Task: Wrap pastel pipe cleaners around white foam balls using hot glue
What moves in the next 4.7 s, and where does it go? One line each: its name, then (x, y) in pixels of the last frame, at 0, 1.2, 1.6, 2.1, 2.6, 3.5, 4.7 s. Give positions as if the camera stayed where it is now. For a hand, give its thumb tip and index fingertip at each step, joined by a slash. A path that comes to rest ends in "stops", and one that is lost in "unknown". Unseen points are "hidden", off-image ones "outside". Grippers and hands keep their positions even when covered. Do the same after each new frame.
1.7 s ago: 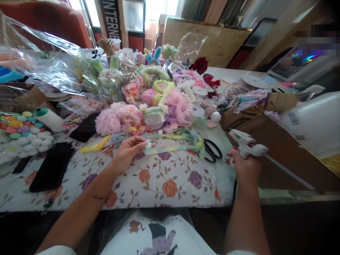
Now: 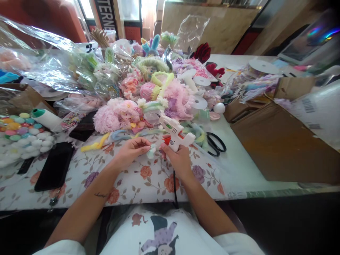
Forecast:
white hot glue gun: (176, 135) (170, 149) (170, 148) (170, 148) (170, 148) (171, 148) (176, 150)
pastel green pipe cleaner with small foam ball: (152, 150) (145, 139) (144, 139) (144, 138) (144, 138) (144, 138) (141, 136)
left hand: (151, 146)/(150, 147) (142, 136)/(141, 136) (143, 136)/(141, 136) (143, 136)/(141, 137) (142, 135)/(140, 135) (142, 135)/(140, 136) (139, 133)/(136, 132)
right hand: (162, 143)/(164, 138) (162, 158)/(164, 164) (161, 158)/(164, 165) (162, 158)/(164, 164) (161, 159)/(164, 165) (162, 158)/(165, 165) (168, 160)/(167, 158)

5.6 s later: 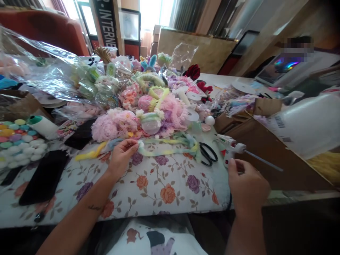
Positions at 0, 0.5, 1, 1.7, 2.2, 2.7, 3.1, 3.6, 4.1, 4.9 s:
left hand: (139, 145)/(137, 144) (137, 143)/(136, 144) (139, 145)/(138, 145) (141, 150)/(137, 144) stops
right hand: (229, 159)/(230, 160) (134, 149)/(143, 143) (141, 149)/(142, 148) (143, 150)/(141, 149) (145, 150)/(143, 149) (145, 150)/(145, 150) (145, 151)/(143, 152) (145, 153)/(142, 158) (145, 152)/(144, 153) (147, 150)/(145, 150)

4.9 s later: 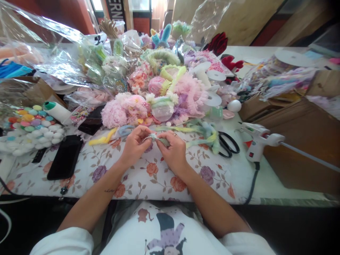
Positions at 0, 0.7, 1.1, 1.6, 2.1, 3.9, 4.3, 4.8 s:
pastel green pipe cleaner with small foam ball: (154, 137) (157, 141) (156, 142) (157, 142) (155, 141) (168, 128) (159, 136) (167, 138)
black smartphone with stopwatch app: (92, 120) (92, 120) (92, 120) (92, 120) (92, 120) (92, 119) (83, 127) (151, 129)
left hand: (152, 139)/(151, 134) (147, 146)/(157, 137) (146, 146)/(160, 134) (148, 144)/(159, 132) (149, 144)/(155, 126) (98, 118)/(88, 118) (86, 125)/(87, 121) (144, 127)/(145, 123)
right hand: (158, 138)/(156, 138) (157, 144)/(156, 142) (157, 144)/(155, 145) (157, 144)/(156, 143) (156, 143)/(156, 137) (169, 129)/(170, 128) (161, 137)/(160, 135) (168, 141)/(166, 138)

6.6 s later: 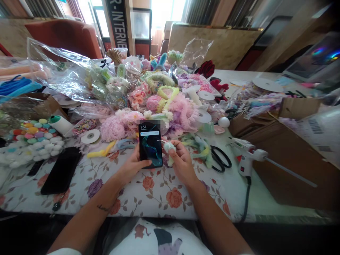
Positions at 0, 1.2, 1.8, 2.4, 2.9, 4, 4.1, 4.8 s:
pastel green pipe cleaner with small foam ball: (168, 147) (168, 148) (169, 147) (172, 145) (162, 151) stops
black smartphone with stopwatch app: (150, 145) (150, 144) (152, 144) (130, 142) (81, 136) (93, 130) stops
left hand: (153, 159)/(147, 136) (140, 142)/(154, 140) (143, 145)/(150, 140) (122, 143)/(129, 138) (73, 135)/(81, 133) (82, 120)/(79, 118) (88, 120)/(85, 117) (133, 125)/(125, 114)
right hand: (170, 147)/(169, 145) (169, 148)/(169, 145) (171, 147)/(170, 145) (172, 146)/(172, 143) (163, 152)/(163, 150) stops

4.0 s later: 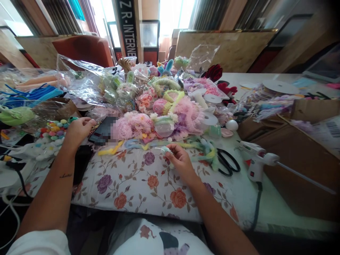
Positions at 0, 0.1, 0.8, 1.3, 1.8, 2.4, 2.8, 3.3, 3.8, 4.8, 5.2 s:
black smartphone with stopwatch app: (103, 130) (103, 130) (103, 130) (103, 130) (103, 130) (107, 124) (108, 124) (105, 124) (106, 125) (103, 130) (103, 130)
left hand: (96, 121)/(93, 119) (101, 121)/(98, 118) (140, 126)/(133, 116) (151, 143)/(152, 133) (164, 157)/(166, 148) (116, 131)/(102, 122) (118, 130)/(102, 121) (116, 127)/(101, 123) (113, 127)/(98, 121) (163, 154)/(163, 152) (157, 146)/(159, 149)

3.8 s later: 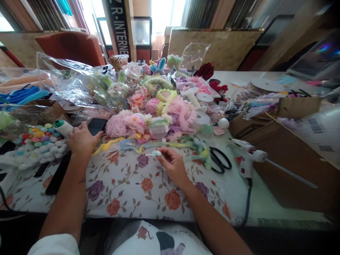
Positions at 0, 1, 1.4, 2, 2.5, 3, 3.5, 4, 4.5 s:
black smartphone with stopwatch app: (96, 127) (92, 134) stops
left hand: (104, 130)/(87, 124) (156, 156)/(156, 153) (149, 149)/(152, 151) (153, 153)/(153, 148) (150, 152)/(152, 150) (156, 158)/(158, 152) (151, 151)/(154, 144) (150, 150)/(150, 147) (149, 149)/(147, 151)
right hand: (157, 154)/(157, 154) (156, 157)/(154, 154) (156, 156)/(155, 153) (153, 155)/(154, 150) (154, 154)/(155, 156) (155, 153)/(156, 156) (156, 152)/(157, 154) (152, 155)/(154, 154) (150, 162)/(147, 164)

